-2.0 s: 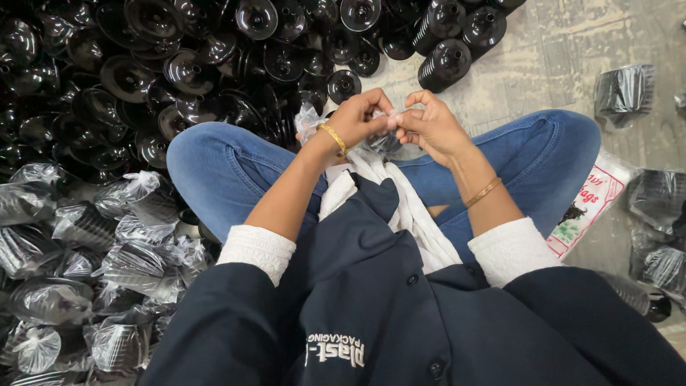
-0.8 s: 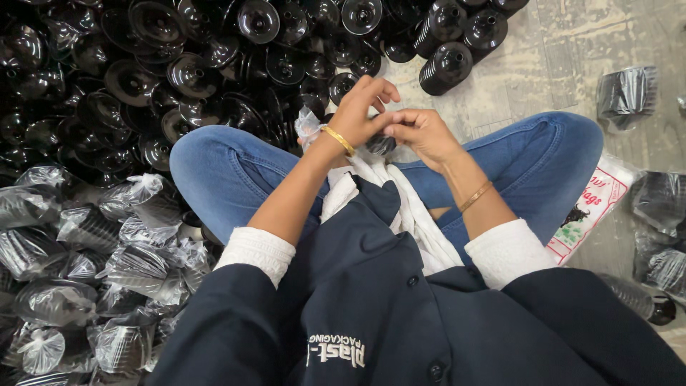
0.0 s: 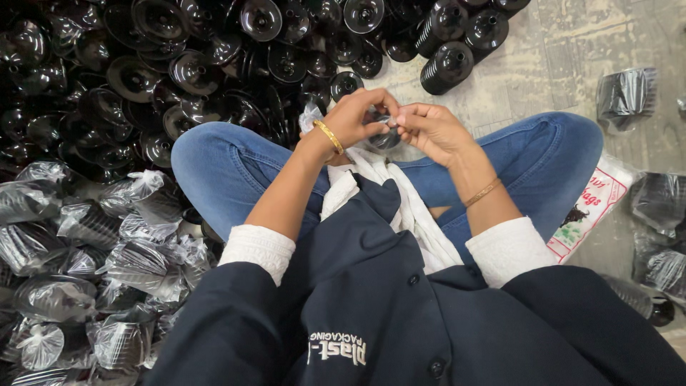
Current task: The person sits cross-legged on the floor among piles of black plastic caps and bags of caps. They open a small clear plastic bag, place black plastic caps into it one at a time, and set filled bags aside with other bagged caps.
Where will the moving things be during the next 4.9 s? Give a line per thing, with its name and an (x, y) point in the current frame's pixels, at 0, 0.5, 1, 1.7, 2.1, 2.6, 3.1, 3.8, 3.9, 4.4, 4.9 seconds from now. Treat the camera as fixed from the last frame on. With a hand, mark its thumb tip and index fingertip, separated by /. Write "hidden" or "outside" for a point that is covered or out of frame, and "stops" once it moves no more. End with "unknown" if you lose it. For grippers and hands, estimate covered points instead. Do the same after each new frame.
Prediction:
knotted clear bag of black caps: (383, 131) (386, 137) (386, 144) (385, 143) (388, 135) (388, 141) (393, 142) (393, 144) (393, 145) (391, 144) (386, 146)
left hand: (386, 128)/(390, 109) (386, 118)/(384, 96) (387, 124)/(394, 106) (385, 114)/(385, 115) (377, 110)/(372, 107) (374, 115)/(373, 109) (389, 111)/(388, 99) (396, 126)/(389, 118) (393, 129)/(389, 122) (383, 117)/(396, 103) (379, 120)/(388, 119)
right hand: (403, 116)/(398, 115) (394, 123)/(393, 118) (398, 117)/(397, 109) (399, 118)/(402, 114) (398, 137)/(408, 131) (393, 128)/(386, 122) (396, 122)/(393, 119) (406, 117)/(403, 114) (404, 118)/(401, 117) (399, 132)/(399, 126) (397, 132)/(393, 128)

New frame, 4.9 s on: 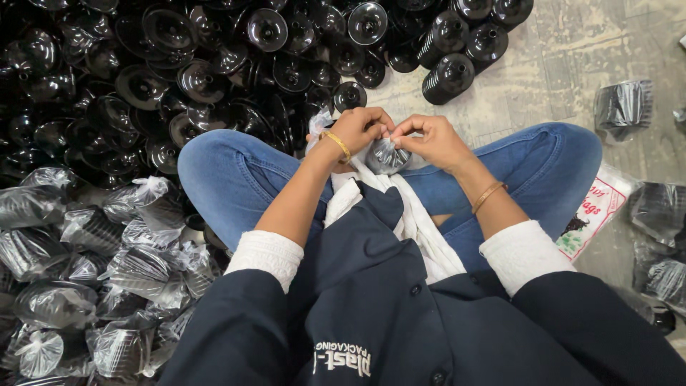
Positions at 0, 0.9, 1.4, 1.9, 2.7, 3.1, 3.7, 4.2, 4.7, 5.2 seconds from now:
knotted clear bag of black caps: (387, 154) (386, 151) (463, 96) hidden hidden hidden hidden hidden hidden hidden
small clear plastic bag: (318, 127) (318, 127) (318, 127) (365, 95) (377, 111) (378, 125) (379, 136) (393, 136) (412, 183) (411, 137)
left hand: (381, 129)/(390, 128) (374, 140)/(372, 131) (364, 137)/(363, 113) (364, 86)/(371, 72) (380, 94)/(373, 74) (384, 95)/(392, 87) (386, 89)/(393, 87) (387, 94)/(389, 106) (381, 161)/(384, 168) (398, 105)/(390, 109)
right hand: (398, 141)/(394, 137) (394, 150)/(392, 144) (466, 126)/(508, 92) unknown

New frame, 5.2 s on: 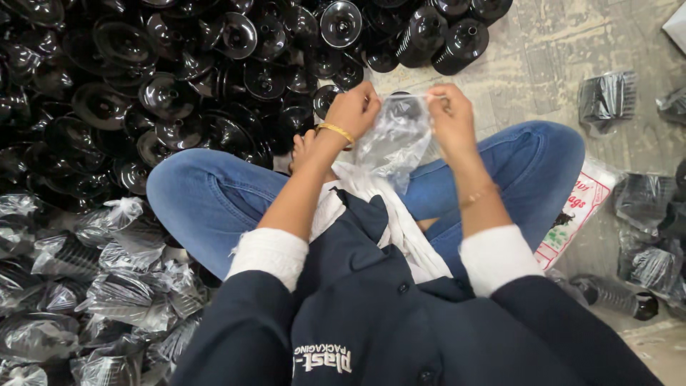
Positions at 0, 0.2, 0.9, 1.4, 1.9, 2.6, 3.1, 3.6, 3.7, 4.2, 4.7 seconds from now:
small clear plastic bag: (394, 137) (394, 134) (374, 148) (363, 143) (377, 119) (371, 141) (377, 133) (369, 157) (369, 156) (365, 146) (364, 149)
stack of black plastic caps: (401, 114) (401, 114) (387, 139) (353, 160) (369, 123) (368, 149) (375, 141) (363, 164) (362, 163) (361, 155) (363, 157)
left hand: (381, 101)/(373, 105) (379, 102)/(372, 102) (403, 95)/(398, 101) (394, 83)/(389, 90) (373, 97)/(375, 93) (386, 119)/(392, 115) (374, 129)/(389, 124) (388, 145)/(399, 138) (388, 137)/(400, 126) (374, 122)/(375, 116) (371, 132)/(376, 122)
right hand: (428, 100)/(426, 96) (412, 100)/(408, 99) (429, 115)/(406, 119) (394, 152)/(389, 144) (409, 132)/(412, 128) (404, 109)/(396, 118) (395, 120)/(391, 114) (387, 134)/(380, 130) (388, 132)/(381, 132) (391, 125)/(381, 130) (389, 118)/(382, 122)

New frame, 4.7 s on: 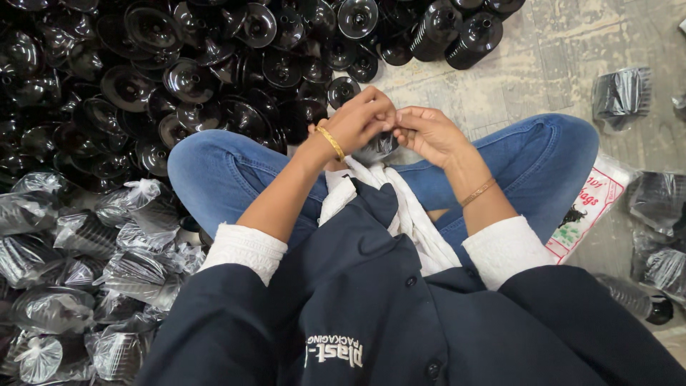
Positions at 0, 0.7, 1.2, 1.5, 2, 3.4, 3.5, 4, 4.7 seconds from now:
small clear plastic bag: (375, 145) (376, 148) (388, 143) (388, 142) (390, 141) (389, 148) stops
stack of black plastic caps: (375, 146) (376, 150) (388, 147) stops
left hand: (383, 127)/(388, 117) (381, 128)/(381, 123) (384, 121)/(386, 117) (385, 123)/(385, 119) (385, 121)/(390, 117) (390, 126)/(388, 121) (393, 128)/(393, 121) (398, 125)/(396, 119) (390, 141)/(390, 133)
right hand: (401, 115)/(393, 119) (391, 133)/(388, 127) (397, 120)/(396, 117) (397, 121)/(396, 118) (398, 121)/(400, 119) (411, 134)/(405, 135) (408, 131)/(406, 131) (402, 135)/(398, 134) (407, 126)/(403, 125)

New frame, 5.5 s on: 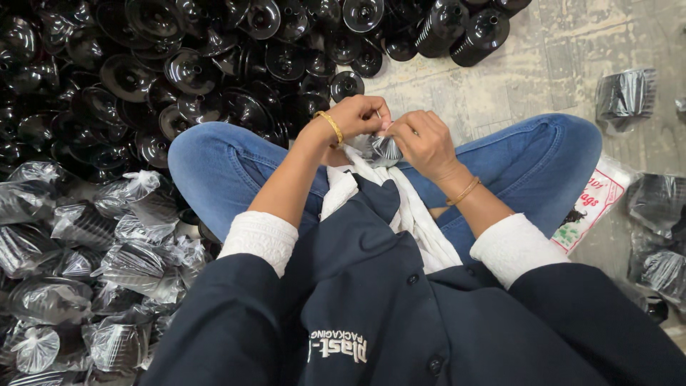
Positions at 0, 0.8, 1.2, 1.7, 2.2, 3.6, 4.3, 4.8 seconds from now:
small clear plastic bag: (379, 147) (379, 142) (381, 140) (406, 121) hidden hidden hidden hidden
stack of black plastic caps: (379, 149) (379, 146) (381, 142) (406, 121) hidden hidden hidden hidden
stack of black plastic caps: (442, 28) (442, 28) (442, 28) (442, 28) (442, 28) (399, 121) stops
stack of black plastic caps: (480, 36) (480, 36) (480, 36) (480, 36) (480, 36) (418, 85) stops
left hand: (384, 125)/(384, 125) (387, 121)/(393, 113) (374, 118)/(376, 114) (377, 108)/(381, 92) (370, 118)/(378, 110) (389, 136)/(398, 101) (379, 109)/(384, 84) (361, 96)/(366, 82)
right hand: (394, 134)/(391, 133) (396, 138)/(396, 136) (403, 140)/(403, 137) (411, 139)/(442, 95) unknown

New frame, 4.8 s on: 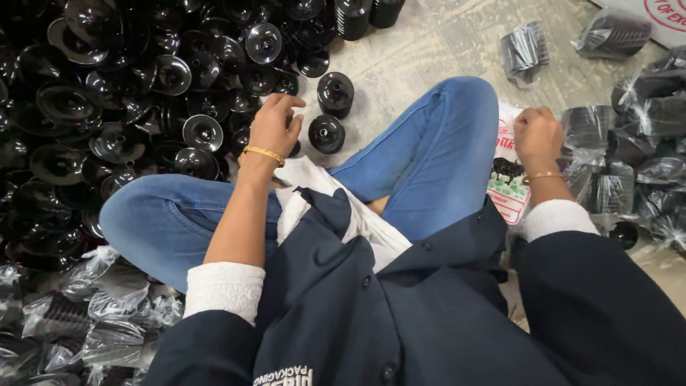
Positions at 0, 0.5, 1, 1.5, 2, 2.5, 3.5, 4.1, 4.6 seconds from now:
stack of black plastic caps: (326, 134) (326, 134) (326, 134) (326, 134) (326, 134) (326, 134) (326, 134) (325, 142) (293, 167)
small clear plastic bag: (517, 116) (468, 57) (313, 209) (314, 201) (316, 192) (319, 186) (337, 143) (336, 148) (321, 165)
left hand: (299, 117)/(300, 104) (293, 105)/(332, 120) (329, 138)/(335, 134) (331, 135)/(336, 129) (335, 131)/(340, 129) (334, 128)/(345, 139) (318, 132)/(313, 131) (334, 115)/(332, 114) (338, 106)/(339, 111)
right hand: (522, 117)/(520, 115) (447, 87)/(454, 87) (330, 162)/(328, 156) (351, 144)/(345, 134) (347, 140)/(349, 142) (359, 128)/(353, 129) (359, 123)/(357, 119) (371, 110)/(351, 121) (352, 163)/(342, 160)

